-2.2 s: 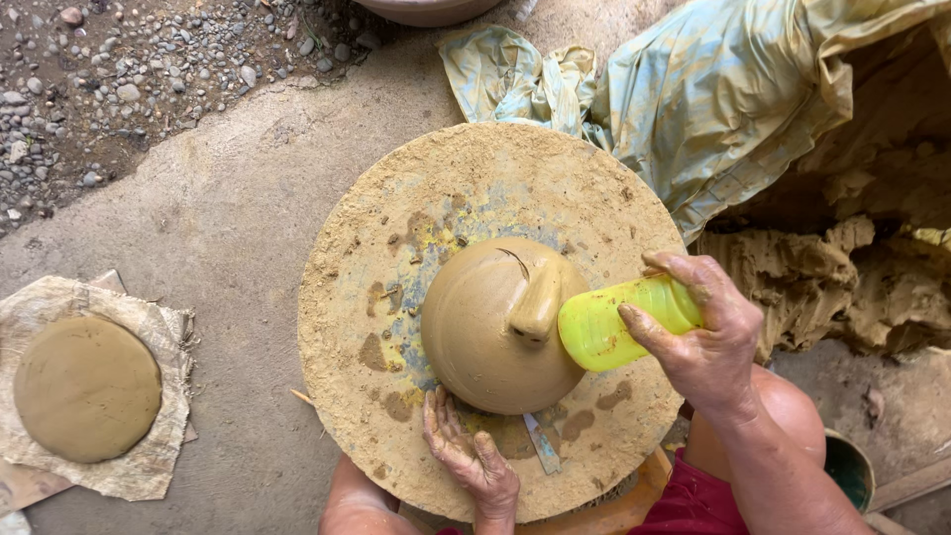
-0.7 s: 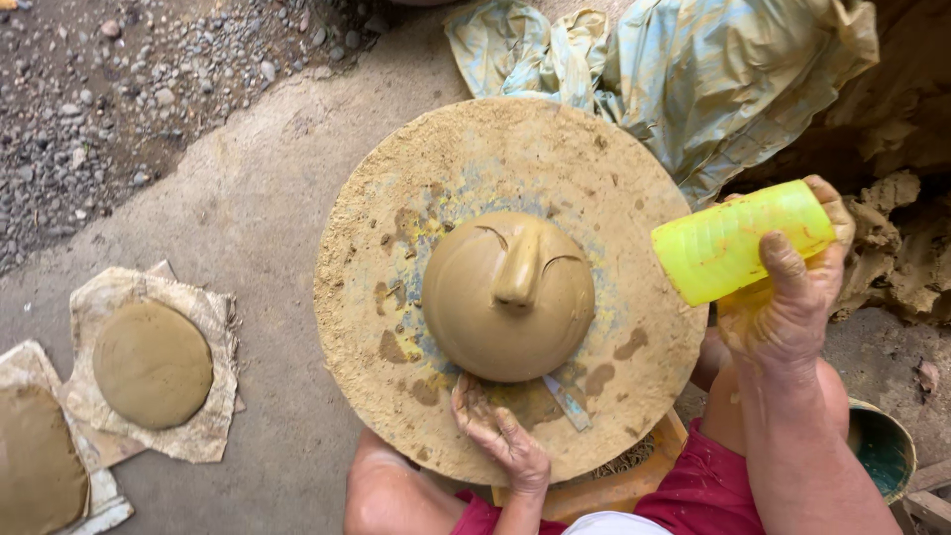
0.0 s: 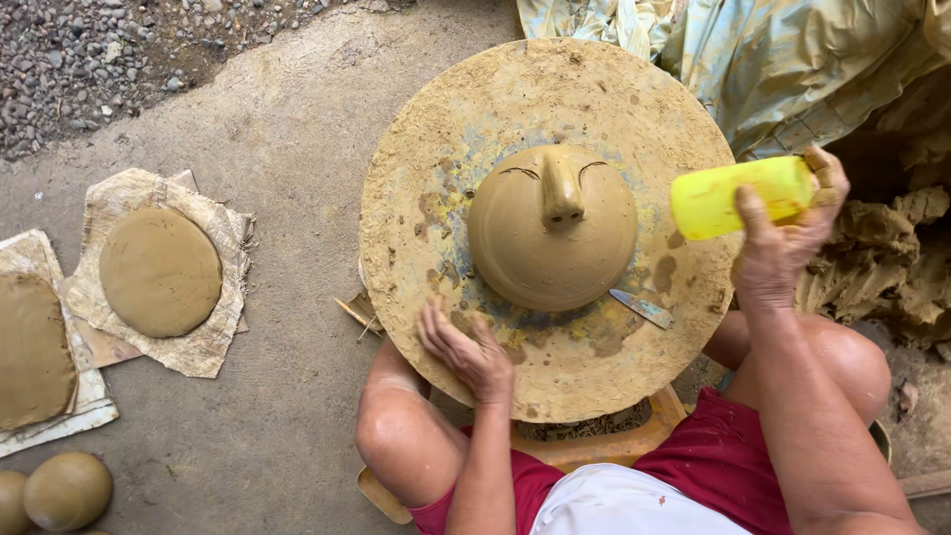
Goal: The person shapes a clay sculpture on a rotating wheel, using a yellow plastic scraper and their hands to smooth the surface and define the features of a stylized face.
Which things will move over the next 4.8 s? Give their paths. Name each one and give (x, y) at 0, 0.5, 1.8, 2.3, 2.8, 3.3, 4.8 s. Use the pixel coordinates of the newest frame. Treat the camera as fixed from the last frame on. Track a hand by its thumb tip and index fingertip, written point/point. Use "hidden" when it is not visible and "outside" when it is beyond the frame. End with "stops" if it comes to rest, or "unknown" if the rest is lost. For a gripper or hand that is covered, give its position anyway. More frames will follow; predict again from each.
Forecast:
yellow plastic cup: (740, 198) (481, 139) (454, 165) (447, 183) (453, 191) (469, 192) (727, 213)
left hand: (474, 311)/(433, 296) (550, 335)/(508, 312) (565, 335)/(520, 307) (561, 335)/(518, 308) (555, 332)/(514, 308) (554, 329)/(513, 307) (486, 293)/(461, 266)
right hand: (743, 189)/(809, 159) (488, 115)/(484, 67) (432, 155)/(425, 108) (433, 183)/(422, 136) (446, 203)/(426, 154) (461, 199)/(443, 153) (709, 211)/(786, 173)

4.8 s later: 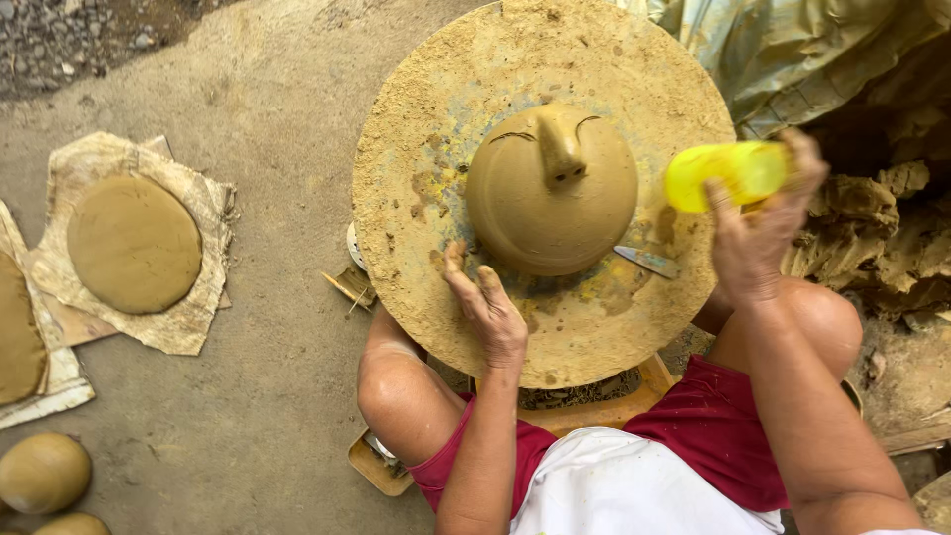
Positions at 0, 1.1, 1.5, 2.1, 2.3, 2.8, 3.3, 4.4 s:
yellow plastic cup: (725, 175) (701, 296) stops
clay face sculpture: (551, 190) (540, 245) (524, 238) (513, 242) (516, 245) (516, 242) stops
round pottery wheel: (545, 190) (577, 259) stops
left hand: (483, 268)/(454, 244) (419, 245)/(456, 200) (413, 238)/(443, 200) (397, 249)/(431, 214) (398, 248)/(431, 214) (402, 245)/(433, 212) (403, 244)/(434, 211) (405, 237)/(434, 204)
right hand: (703, 179)/(779, 135) (639, 255)/(630, 206) (604, 246)/(608, 196) (555, 269)/(584, 177) (551, 278)/(586, 179) (553, 262)/(586, 177) (548, 267)/(585, 179) (554, 281)/(591, 169)

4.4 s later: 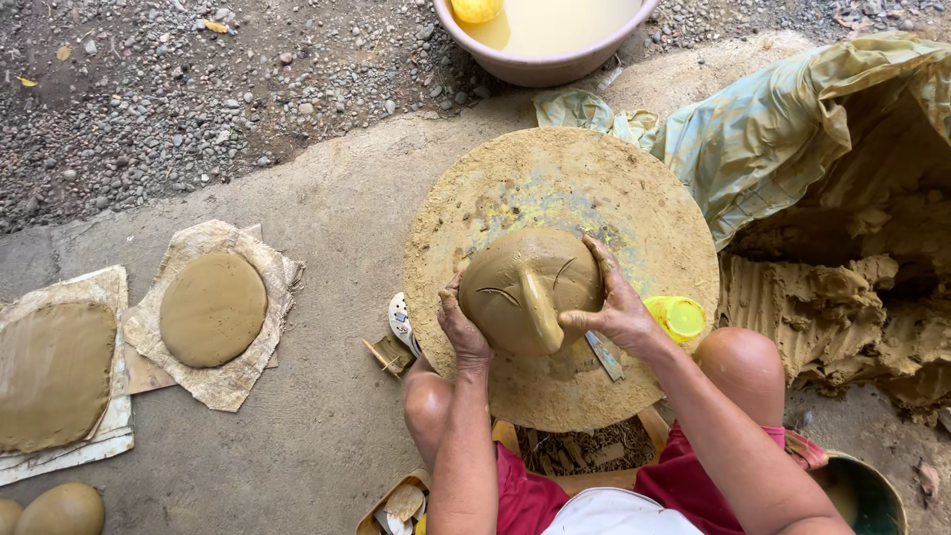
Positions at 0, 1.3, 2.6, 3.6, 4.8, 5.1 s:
left hand: (442, 294)/(467, 273) (532, 318)/(465, 273) (532, 309)/(459, 283) (534, 324)/(462, 286) (518, 314)/(469, 278) (527, 330)/(470, 277)
right hand: (558, 321)/(584, 236) (599, 275)/(600, 238) (594, 279)/(597, 242) stops

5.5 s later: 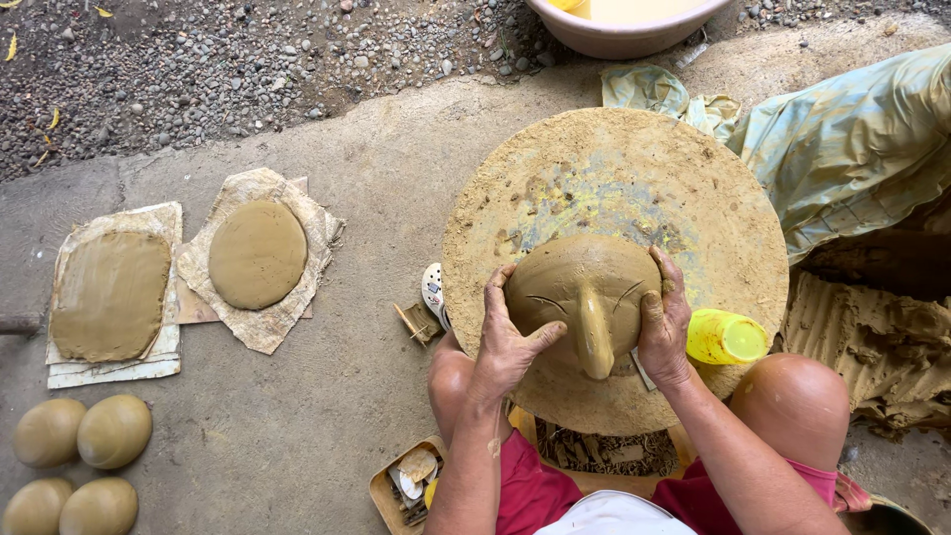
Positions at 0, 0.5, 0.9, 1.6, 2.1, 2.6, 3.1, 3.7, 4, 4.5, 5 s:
yellow plastic cup: (727, 337) (727, 337) (727, 337) (727, 337) (727, 337) (727, 337) (729, 299) (688, 231) (667, 218) (656, 222) (653, 226)
clay face sculpture: (584, 302) (584, 301) (586, 300) (579, 295) (569, 276) (566, 276) (577, 285) stops
left hand: (569, 330)/(514, 263) (554, 304)/(507, 270) (524, 297)/(504, 267) (500, 294)/(508, 263) (488, 255)/(508, 237) (486, 257)/(503, 277) (499, 271)/(517, 249) (500, 283)/(508, 258) (499, 285)/(508, 258) (501, 286)/(506, 260) (485, 274)/(528, 245)
right hand: (647, 290)/(654, 247) (648, 291)/(655, 248) (647, 290)/(654, 248) (652, 281)/(653, 240) (643, 251)/(638, 220) (679, 335)/(701, 249) (712, 319)/(769, 261) (652, 303)/(730, 253) (647, 309)/(730, 262) (641, 304)/(719, 258) (636, 305)/(716, 261)

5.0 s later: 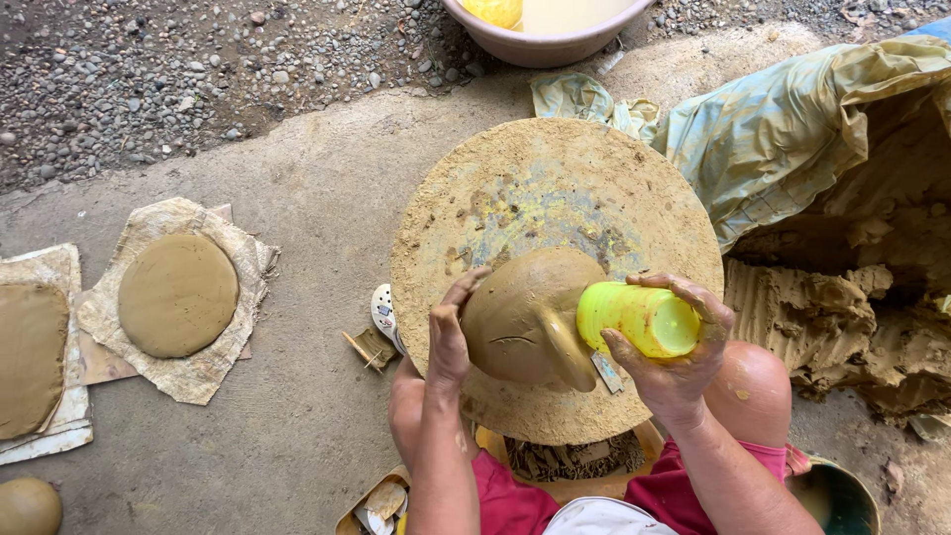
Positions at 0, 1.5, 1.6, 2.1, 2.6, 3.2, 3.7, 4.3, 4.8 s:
yellow plastic cup: (637, 321) (634, 319) (631, 322) (627, 330) (626, 331) (774, 311) (666, 273) (665, 289) (665, 289)
left hand: (442, 312)/(483, 272) (514, 283)/(502, 264) (514, 283)/(503, 263) (514, 284)/(503, 263) (512, 284)/(502, 263) (500, 279)/(505, 271) (490, 258)/(502, 256) (487, 231)/(506, 242) (494, 225)/(512, 233)
right hand: (600, 335)/(675, 290) (600, 338)/(664, 281) (597, 341)/(664, 286) (587, 346)/(656, 300) (588, 343)/(656, 300) (784, 326)/(872, 267) (648, 280)/(692, 238) (689, 258)/(713, 238) (685, 258)/(694, 243)

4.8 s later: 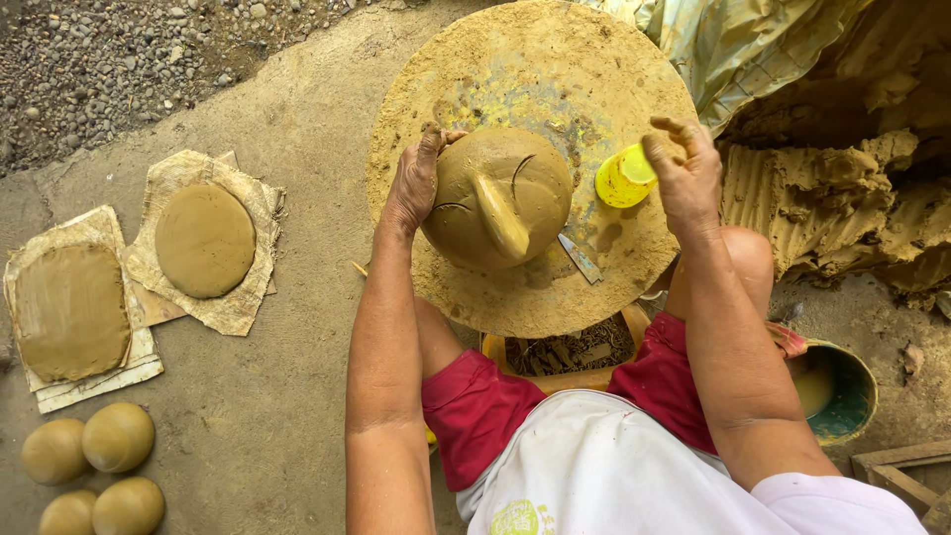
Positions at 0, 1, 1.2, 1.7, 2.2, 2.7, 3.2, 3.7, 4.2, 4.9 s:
yellow plastic cup: (627, 175) (670, 162) (696, 234) (570, 363) (555, 343) (554, 332) (555, 330) (552, 330) stops
clay face sculpture: (495, 199) (499, 209) (505, 203) (507, 249) stops
left hand: (432, 125)/(465, 137) (476, 171)/(468, 131) (492, 181)/(477, 145) (490, 246)/(436, 196) (495, 262)/(444, 222) (502, 266)/(447, 225) stops
right hand: (639, 139)/(652, 123) (662, 149)/(709, 114) (698, 269)/(761, 216) (553, 401)/(581, 369) (538, 379)/(565, 346) (536, 364)/(563, 333) (537, 361)/(564, 328) (533, 358)/(561, 328) (529, 359)/(553, 343) (528, 357)/(553, 336)

